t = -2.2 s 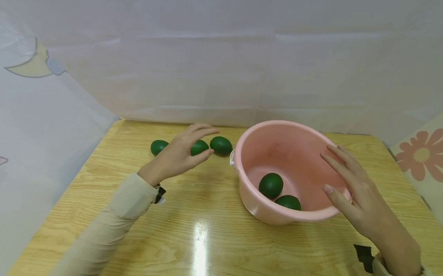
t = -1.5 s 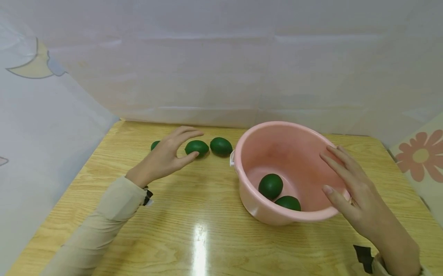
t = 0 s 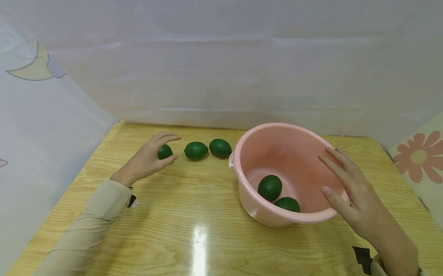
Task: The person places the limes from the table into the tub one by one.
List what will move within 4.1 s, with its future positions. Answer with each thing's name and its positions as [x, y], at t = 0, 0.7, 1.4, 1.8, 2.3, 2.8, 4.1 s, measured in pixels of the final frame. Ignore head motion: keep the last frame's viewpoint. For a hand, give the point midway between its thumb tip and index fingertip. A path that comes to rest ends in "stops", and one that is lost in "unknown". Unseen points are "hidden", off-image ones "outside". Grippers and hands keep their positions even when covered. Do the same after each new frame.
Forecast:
left hand: [183, 148] [175, 147] [170, 148] [168, 149] [168, 152] [170, 154] [177, 149]

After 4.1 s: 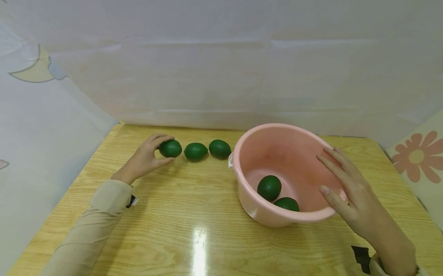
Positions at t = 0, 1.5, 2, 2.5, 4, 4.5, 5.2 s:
green lime: [170, 149] [185, 143] [192, 142] [203, 140] [236, 143] [244, 147] [256, 151]
left hand: [177, 150] [193, 144] [201, 143] [212, 142] [245, 143] [252, 146] [266, 153]

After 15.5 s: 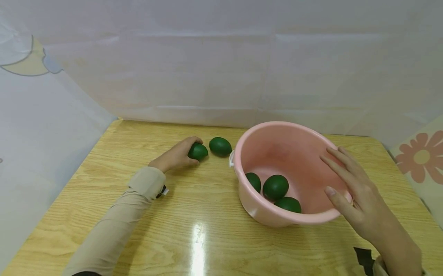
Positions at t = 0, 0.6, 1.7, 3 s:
green lime: [197, 151] [197, 148] [206, 137] [231, 131]
left hand: [205, 153] [205, 149] [215, 138] [241, 130]

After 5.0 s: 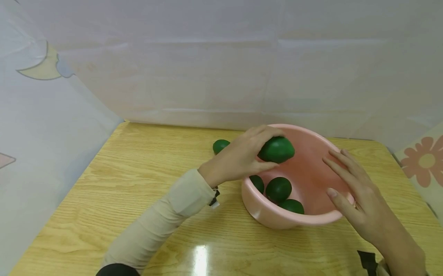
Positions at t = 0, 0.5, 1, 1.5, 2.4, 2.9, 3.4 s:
green lime: [276, 150] [279, 152] [278, 156] [279, 158] [263, 173] stops
left hand: [286, 150] [290, 153] [289, 157] [289, 159] [291, 155] [289, 148] [274, 138]

